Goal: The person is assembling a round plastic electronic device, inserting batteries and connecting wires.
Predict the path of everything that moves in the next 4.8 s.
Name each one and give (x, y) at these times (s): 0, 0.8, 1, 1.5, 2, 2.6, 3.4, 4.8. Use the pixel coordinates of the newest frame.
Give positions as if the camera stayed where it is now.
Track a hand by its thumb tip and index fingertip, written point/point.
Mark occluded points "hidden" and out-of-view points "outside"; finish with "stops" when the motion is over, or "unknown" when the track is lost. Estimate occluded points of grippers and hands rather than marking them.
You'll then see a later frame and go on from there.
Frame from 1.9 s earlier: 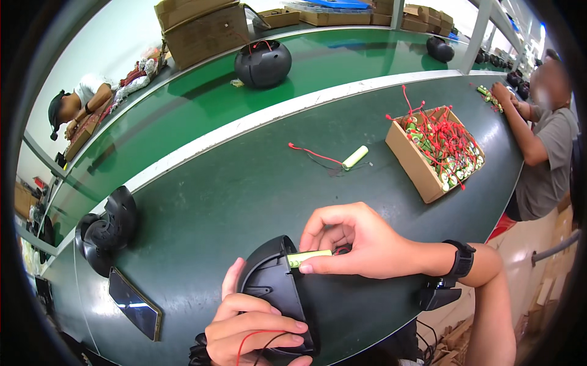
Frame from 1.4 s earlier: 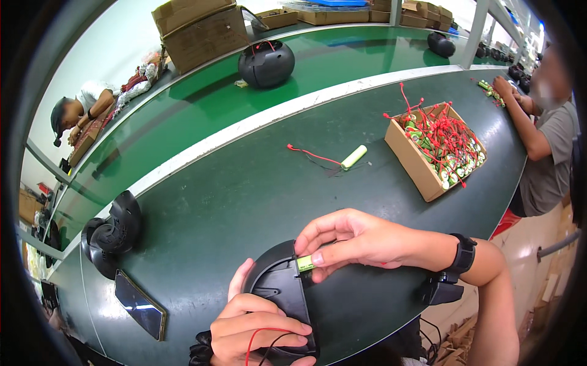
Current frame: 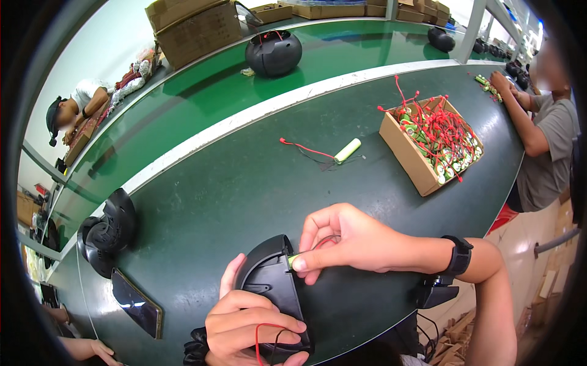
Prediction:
green battery with red and black wires: (293, 262) (297, 264) (300, 263) (290, 268) (294, 275) (299, 285) (293, 278) (302, 287)
black plastic half shell with wires: (273, 285) (275, 286) (274, 285) (270, 288) (265, 289) (272, 299) (270, 290) (276, 303)
left hand: (309, 347)/(294, 341) (310, 348)/(296, 340) (307, 352)/(290, 342) (306, 358)/(285, 345) outside/(284, 358) outside/(276, 360) (306, 345)/(294, 342) (313, 353)/(296, 357)
right hand: (295, 262)/(303, 257) (303, 266)/(309, 267) (305, 267)/(313, 260) (294, 263)/(308, 276) (285, 266)/(304, 285) (306, 291)/(272, 261) (335, 334)/(311, 329) (308, 293)/(279, 272)

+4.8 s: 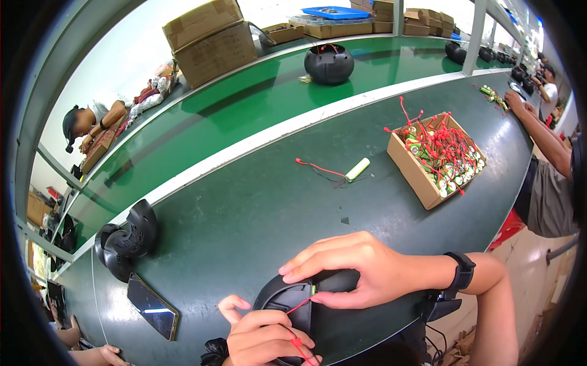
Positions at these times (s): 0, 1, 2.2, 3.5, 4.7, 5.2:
green battery with red and black wires: (313, 290) hidden hidden hidden (243, 257) (243, 257)
black plastic half shell with wires: (289, 304) (260, 301) (227, 270) (220, 270) (231, 271) (234, 275)
black plastic half shell: (138, 228) (138, 228) (138, 228) (192, 222) (326, 252) (309, 293)
left hand: (320, 351)/(304, 354) (301, 337)/(284, 346) (265, 283)/(244, 295) (259, 281)/(245, 300) (271, 296)/(256, 310) (272, 295)/(256, 309)
right hand: (318, 296)/(293, 275) (281, 292)/(267, 253) unknown

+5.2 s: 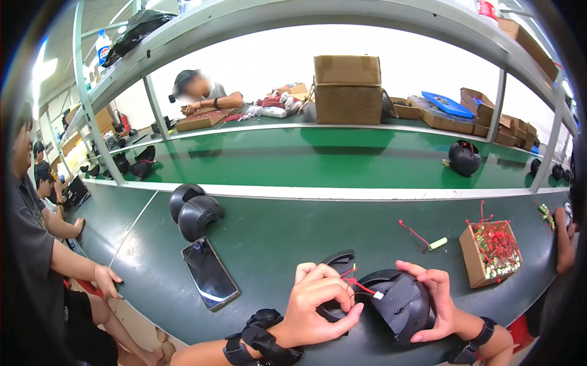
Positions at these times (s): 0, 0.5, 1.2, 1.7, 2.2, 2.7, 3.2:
black plastic half shell with wires: (338, 279) (341, 285) (349, 293) (348, 296) (359, 301) (345, 256) (364, 156)
black plastic half shell: (400, 304) (387, 304) (379, 311) (376, 317) (378, 322) (381, 270) (385, 157)
left hand: (357, 305)/(343, 311) (348, 318)/(343, 324) (348, 329)/(346, 334) (349, 324)/(344, 335) (352, 328)/(340, 325) (267, 259)/(289, 244) (312, 268)/(319, 257)
right hand: (408, 344)/(418, 280) (392, 347)/(398, 264) (379, 352)/(393, 267) (379, 355)/(391, 271) (406, 331)/(392, 273) (378, 308)/(385, 219) (364, 172)/(401, 151)

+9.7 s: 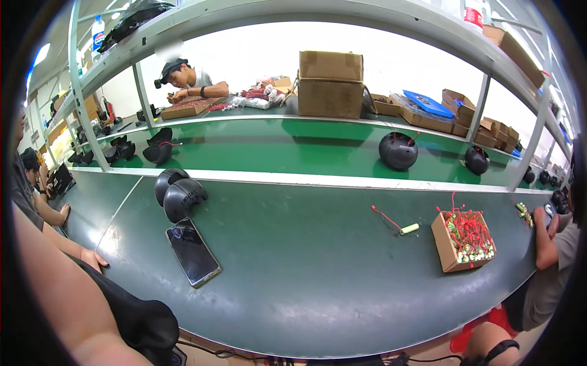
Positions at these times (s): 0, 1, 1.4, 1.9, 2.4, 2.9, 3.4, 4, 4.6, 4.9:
left hand: outside/(250, 354) outside/(270, 365) outside/(267, 362) outside/(289, 352) unknown

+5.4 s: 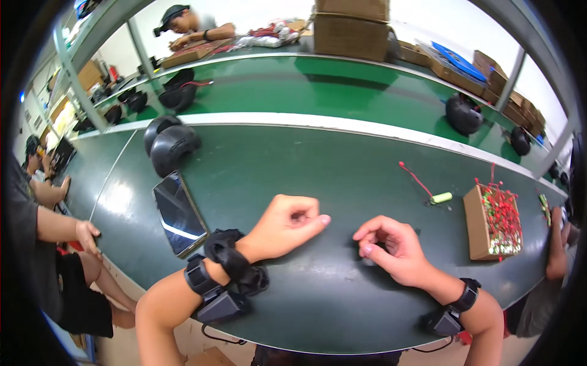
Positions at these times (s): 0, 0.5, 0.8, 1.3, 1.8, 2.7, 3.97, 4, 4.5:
left hand: (329, 219)/(302, 230) (297, 185)/(270, 203) (294, 175)/(279, 197) (307, 186)/(282, 203) (309, 189)/(287, 208) (306, 184)/(287, 205) (285, 173)/(273, 192) (291, 174)/(276, 194) (325, 181)/(328, 198)
right hand: (364, 246)/(357, 239) (357, 256)/(354, 255) (362, 252)/(357, 250) (368, 247)/(358, 244) (367, 247)/(357, 244) (361, 251)/(353, 247) unknown

